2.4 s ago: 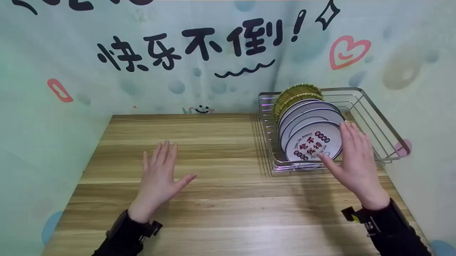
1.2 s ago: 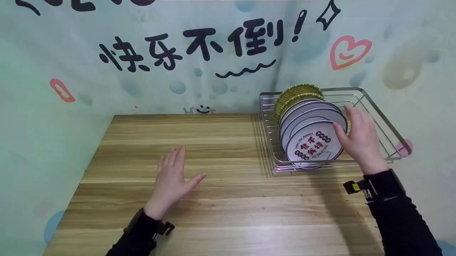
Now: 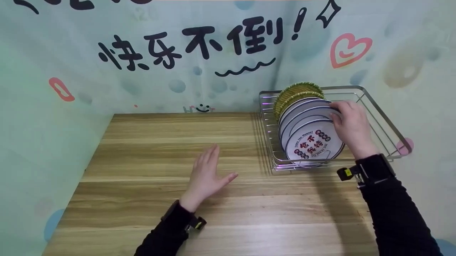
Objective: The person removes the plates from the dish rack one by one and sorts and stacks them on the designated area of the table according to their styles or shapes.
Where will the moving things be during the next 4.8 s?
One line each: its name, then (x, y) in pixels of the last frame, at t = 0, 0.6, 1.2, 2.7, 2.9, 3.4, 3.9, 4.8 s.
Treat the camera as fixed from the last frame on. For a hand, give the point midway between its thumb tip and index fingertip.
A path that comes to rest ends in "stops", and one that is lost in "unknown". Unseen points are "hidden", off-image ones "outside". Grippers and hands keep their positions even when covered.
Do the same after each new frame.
white blue-rimmed plate with flower emblem: (313, 131) (313, 130) (313, 130) (305, 114) (304, 112) (297, 109) (287, 109) (272, 114)
left hand: (226, 154) (243, 157) (255, 157) (263, 142) (262, 139) (261, 133) (259, 125) (242, 124)
right hand: (330, 104) (328, 104) (328, 105) (333, 85) (331, 82) (325, 79) (315, 79) (301, 84)

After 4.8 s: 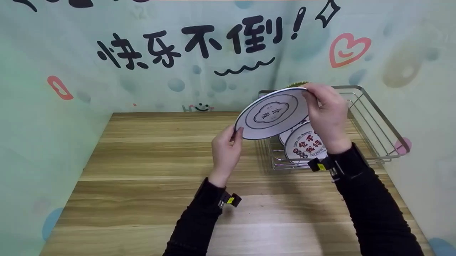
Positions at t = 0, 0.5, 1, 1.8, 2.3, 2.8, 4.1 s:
white blue-rimmed plate with flower emblem: (271, 113) (266, 118) (260, 122) (242, 126) (228, 130) (214, 135) (173, 141)
left hand: (241, 123) (233, 127) (227, 127) (209, 132) (196, 137) (185, 142) (149, 149)
right hand: (300, 84) (296, 88) (290, 94) (286, 107) (289, 118) (294, 123) (318, 117)

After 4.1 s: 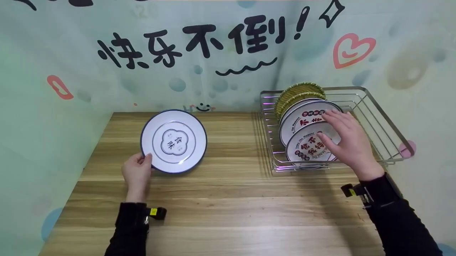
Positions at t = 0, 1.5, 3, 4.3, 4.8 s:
white blue-rimmed plate with flower emblem: (174, 142) (154, 147) stops
left hand: (149, 149) (133, 157) (123, 161) (132, 151) (145, 151)
right hand: (320, 120) (334, 109) (337, 101) (332, 98) (331, 100)

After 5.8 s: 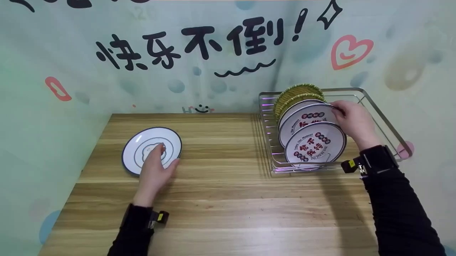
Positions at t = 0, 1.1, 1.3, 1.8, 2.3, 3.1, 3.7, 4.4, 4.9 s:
larger white plate with red characters: (311, 127) (312, 128) (312, 128) (312, 128) (310, 123) (304, 114) (293, 112) (279, 114) (275, 116)
left hand: (169, 146) (199, 147) (206, 147) (216, 148) (224, 146) (238, 140) (244, 132) (247, 122) (242, 126)
right hand: (330, 103) (333, 104) (334, 104) (334, 105) (337, 101) (334, 92) (323, 86) (309, 86) (304, 89)

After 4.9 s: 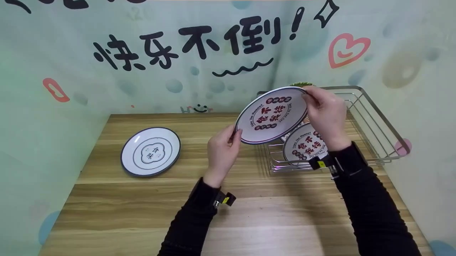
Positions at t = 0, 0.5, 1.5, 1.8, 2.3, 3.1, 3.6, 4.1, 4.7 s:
larger white plate with red characters: (272, 115) (266, 117) (254, 127) (251, 129) (242, 131) (227, 133) (215, 135) (203, 137) (186, 140)
left hand: (239, 125) (231, 123) (220, 127) (217, 130) (209, 132) (195, 135) (184, 138) (175, 142) (160, 147)
right hand: (301, 87) (295, 90) (282, 99) (278, 103) (280, 112) (288, 119) (295, 120) (304, 121) (315, 123)

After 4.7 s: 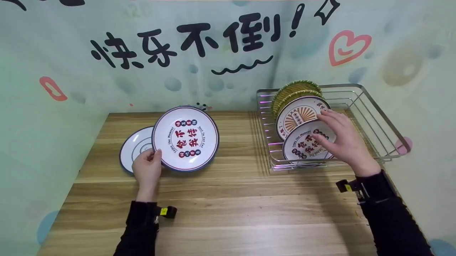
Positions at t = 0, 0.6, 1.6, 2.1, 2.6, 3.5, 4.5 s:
larger white plate with red characters: (185, 139) (170, 141) (150, 145) (146, 149) (145, 151) (147, 151) (149, 149)
left hand: (159, 146) (144, 149) (127, 156) (124, 159) (124, 160) (124, 165) (130, 153)
right hand: (315, 121) (323, 119) (329, 117) (330, 116) unknown

